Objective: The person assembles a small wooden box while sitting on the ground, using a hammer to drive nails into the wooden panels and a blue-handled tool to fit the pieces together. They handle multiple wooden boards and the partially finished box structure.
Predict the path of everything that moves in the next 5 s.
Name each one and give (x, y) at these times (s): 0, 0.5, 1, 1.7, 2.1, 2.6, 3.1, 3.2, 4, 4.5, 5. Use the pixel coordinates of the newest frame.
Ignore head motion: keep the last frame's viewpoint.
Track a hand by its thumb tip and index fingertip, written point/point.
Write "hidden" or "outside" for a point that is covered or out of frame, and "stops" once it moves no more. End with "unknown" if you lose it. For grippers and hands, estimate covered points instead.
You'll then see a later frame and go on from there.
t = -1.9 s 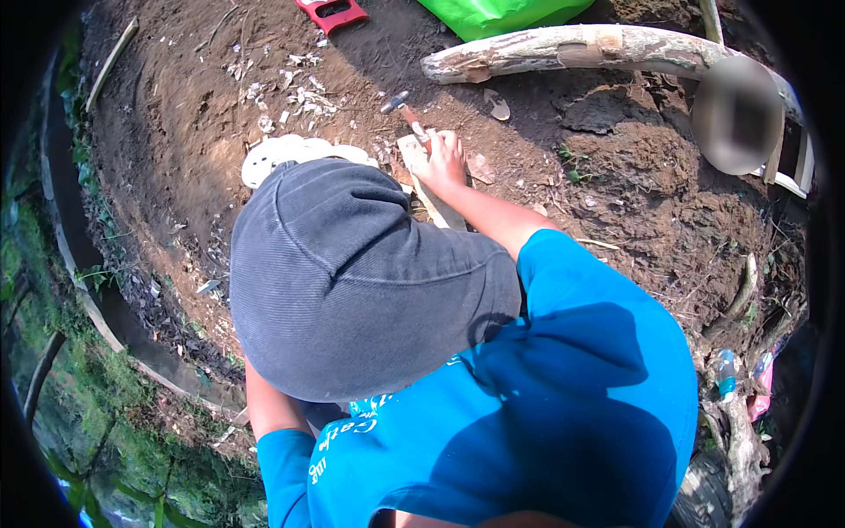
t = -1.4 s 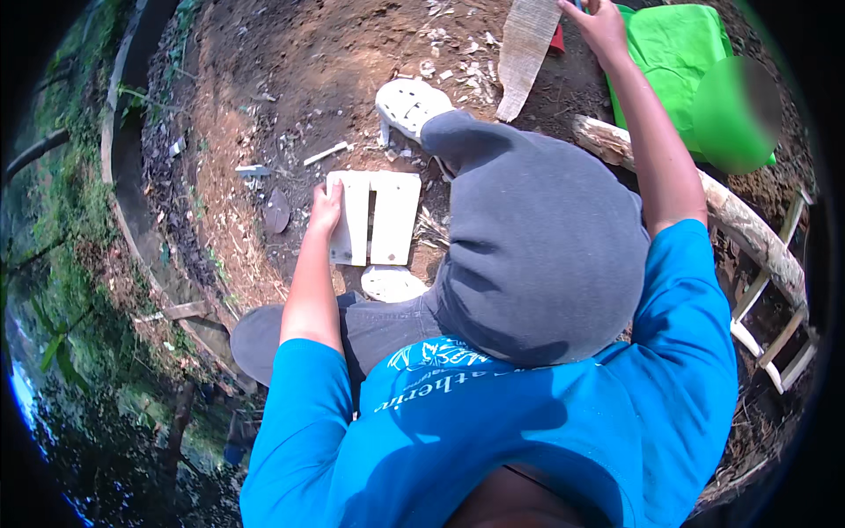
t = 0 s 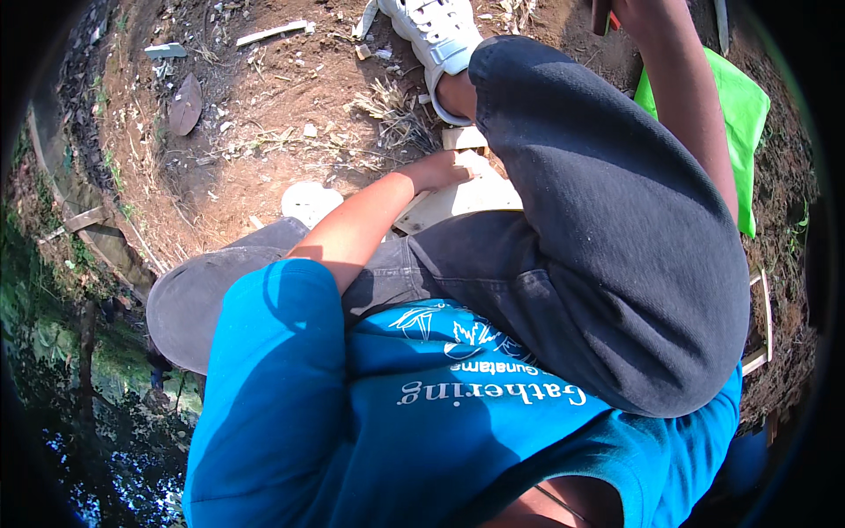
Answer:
hammer with wooden handle: (601, 16) outside hidden hidden hidden hidden hidden outside (184, 24) outside outside
partly built wooden box: hidden hidden (342, 367) (335, 343) (345, 369) (363, 397) (327, 315) (326, 314) (177, 279) (262, 129) (229, 151)
small pale two-plank wooden stool: (459, 198) (415, 197) hidden hidden hidden hidden hidden hidden hidden hidden hidden
left hand: (473, 176)/(460, 170) (338, 76)/(311, 79) (145, 386)/(151, 382) (352, 330)/(307, 348) (329, 351)/(297, 366) (412, 350)/(346, 352) (299, 347)/(308, 347) (285, 337)/(303, 334) (92, 292)/(116, 280) (149, 120)/(168, 108) (163, 116)/(180, 121)

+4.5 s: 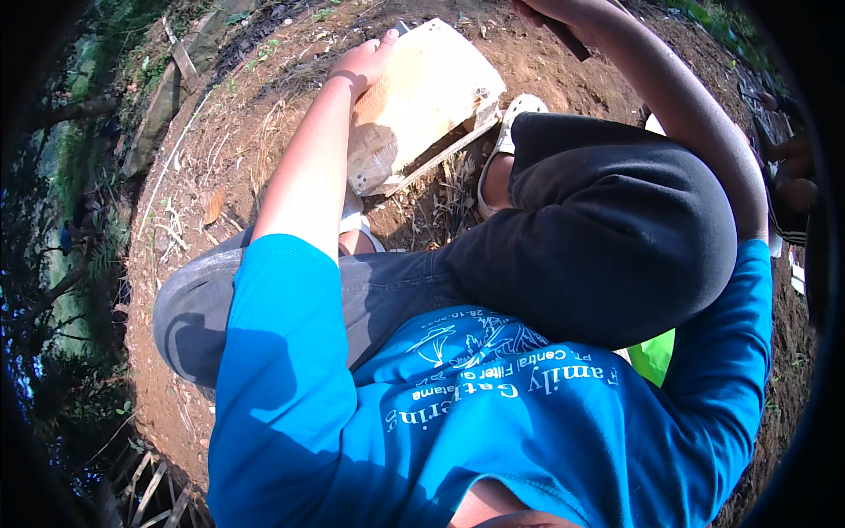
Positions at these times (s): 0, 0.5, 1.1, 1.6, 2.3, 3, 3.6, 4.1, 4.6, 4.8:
hammer with wooden handle: (561, 32) (674, 163) (681, 243) (679, 236) (728, 134) outside (515, 31) (483, 44) stops
blue-handled chisel: hidden (687, 224) (687, 224) (687, 224) (688, 70) outside outside hidden hidden hidden
partly built wooden box: (420, 106) (381, 98) (321, 85) (350, 100) (378, 102) (384, 107) stops
left hand: (391, 30)/(382, 49) (387, 42)/(372, 64) (308, 56)/(315, 77) (312, 57)/(306, 72) (346, 64)/(308, 56) unknown
right hand: outside (651, 153)/(654, 172) (661, 237)/(663, 245) (657, 233)/(658, 238) (705, 147)/(711, 155) outside outside (332, 1)/outside outside (333, 5)/outside

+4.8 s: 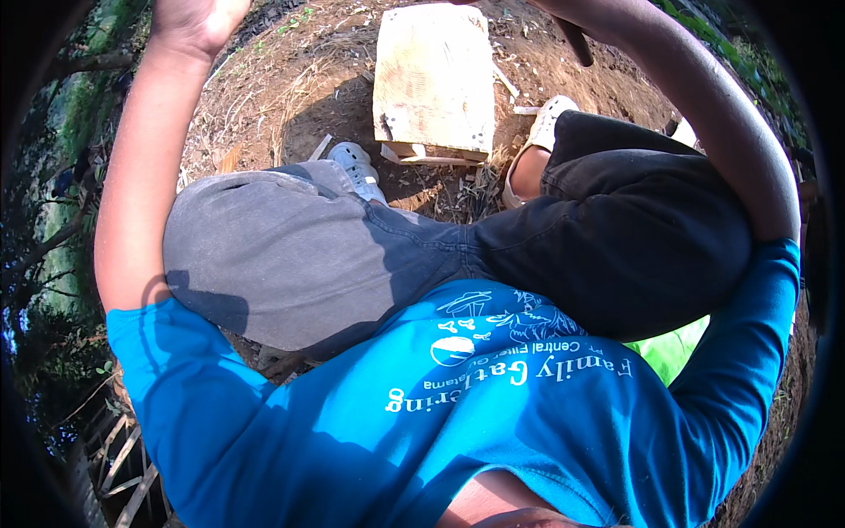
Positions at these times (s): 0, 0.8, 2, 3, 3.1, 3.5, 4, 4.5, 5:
hammer with wooden handle: (576, 42) (598, 41) (735, 164) (699, 162) (694, 154) (677, 156) (676, 140) (675, 144) (701, 148)
blue-handled chisel: hidden (444, 28) (629, 117) (602, 131) (610, 125) (616, 127) (614, 110) (620, 110) (624, 108)
partly built wooden box: (434, 82) (434, 82) (445, 103) (486, 149) stops
right hand: outside outside (705, 138)/(703, 131) (659, 147)/(672, 156) (650, 143)/(662, 142) (631, 145)/(654, 158) (625, 127)/(651, 136) (631, 124)/(650, 129) (711, 156)/(686, 137)

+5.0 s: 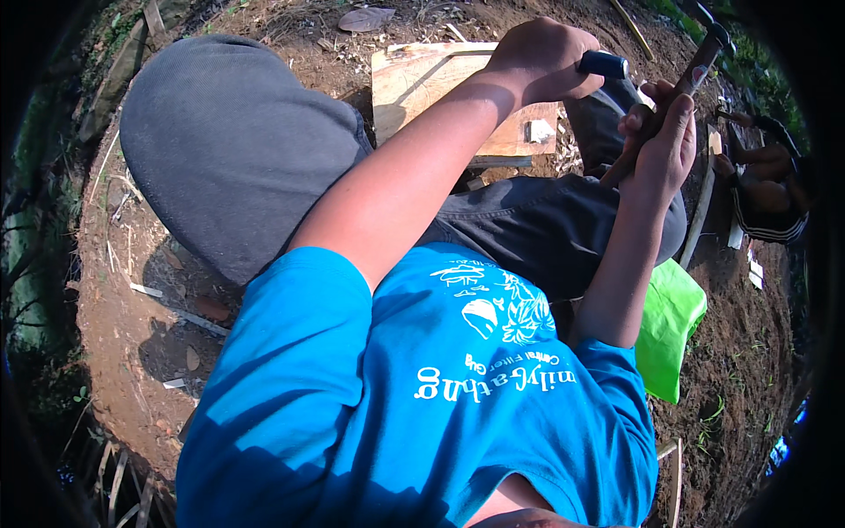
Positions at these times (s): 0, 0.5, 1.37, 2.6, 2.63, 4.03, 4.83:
hammer with wooden handle: (676, 95) (668, 166) (735, 202) (660, 134) (643, 132) (633, 124) (654, 112)
blue-handled chisel: (591, 62) (595, 62) (589, 38) (588, 52) (587, 52) (569, 44) (582, 38)
left hand: (598, 78)/(592, 57) (601, 75)/(590, 55) (618, 49)/(586, 44) (604, 52)/(586, 51) (601, 51)/(584, 50) (583, 52)/(561, 40) (617, 56)/(578, 37)
right hand: (686, 102)/(660, 85) (655, 195)/(648, 163) (724, 205)/(718, 164) (647, 158)/(636, 132) (649, 159)/(638, 133) (635, 150)/(625, 128) (641, 134)/(631, 113)

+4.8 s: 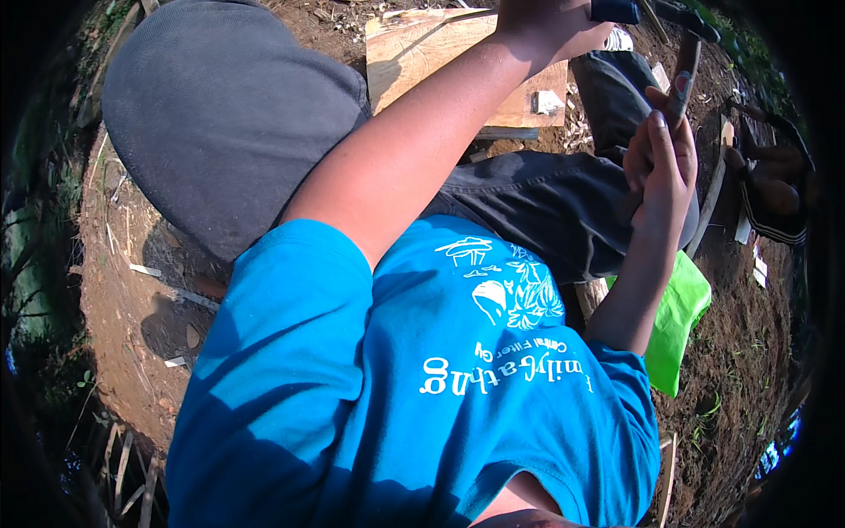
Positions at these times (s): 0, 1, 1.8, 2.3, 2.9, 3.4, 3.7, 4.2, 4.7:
hammer with wooden handle: (679, 95) (719, 164) (697, 156) (647, 127) (730, 172) (644, 115) (641, 111) (717, 132) (705, 103)
blue-handled chisel: (603, 9) (609, 29) (598, 36) (584, 49) (606, 26) (596, 28) (591, 26) (603, 12) (592, 7)
left hand: (641, 32)/(599, 8) (609, 31)/(594, 22) (598, 35)/(585, 27) (579, 42)/(571, 36) (602, 31)/(589, 16) (593, 29)/(580, 16) (583, 23)/(571, 13) (599, 16)/(584, 3) (582, 10)/(572, 0)
right hand: (663, 116)/(653, 94) (684, 154)/(679, 134) (671, 150)/(665, 137) (628, 141)/(621, 133) (717, 166)/(710, 147) (649, 128)/(642, 120) (642, 129)/(633, 119) (699, 140)/(690, 119) (675, 110)/(664, 97)

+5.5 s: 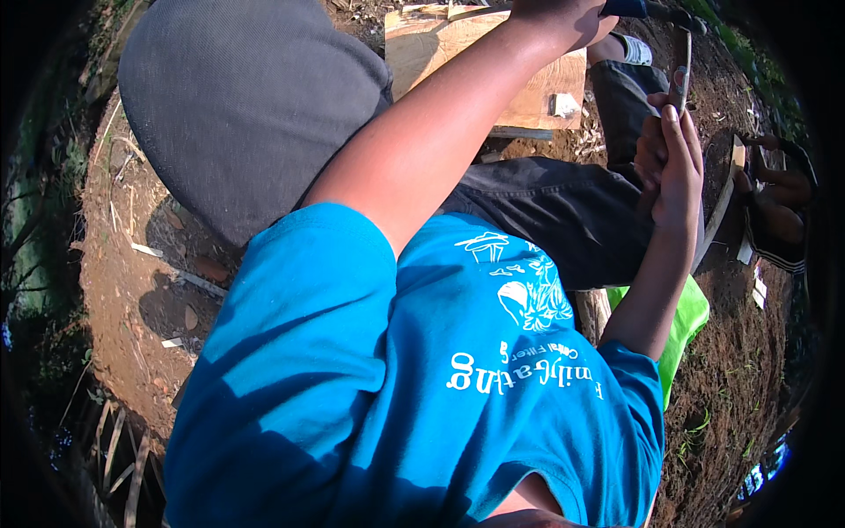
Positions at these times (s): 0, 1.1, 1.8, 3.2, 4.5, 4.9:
hammer with wooden handle: (677, 90) (660, 86) (712, 120) (771, 257) (738, 91) (734, 130)
blue-handled chisel: (618, 7) (595, 15) (593, 20) (573, 10) (595, 13) (591, 14)
left hand: (618, 11)/(608, 1) (594, 21)/(583, 12) (586, 27)/(577, 16) stops
right hand: (696, 117)/(676, 103) (679, 107)/(667, 106) (682, 109)/(668, 106) (741, 278)/(734, 234) (731, 117)/(704, 85) (708, 130)/(686, 102)

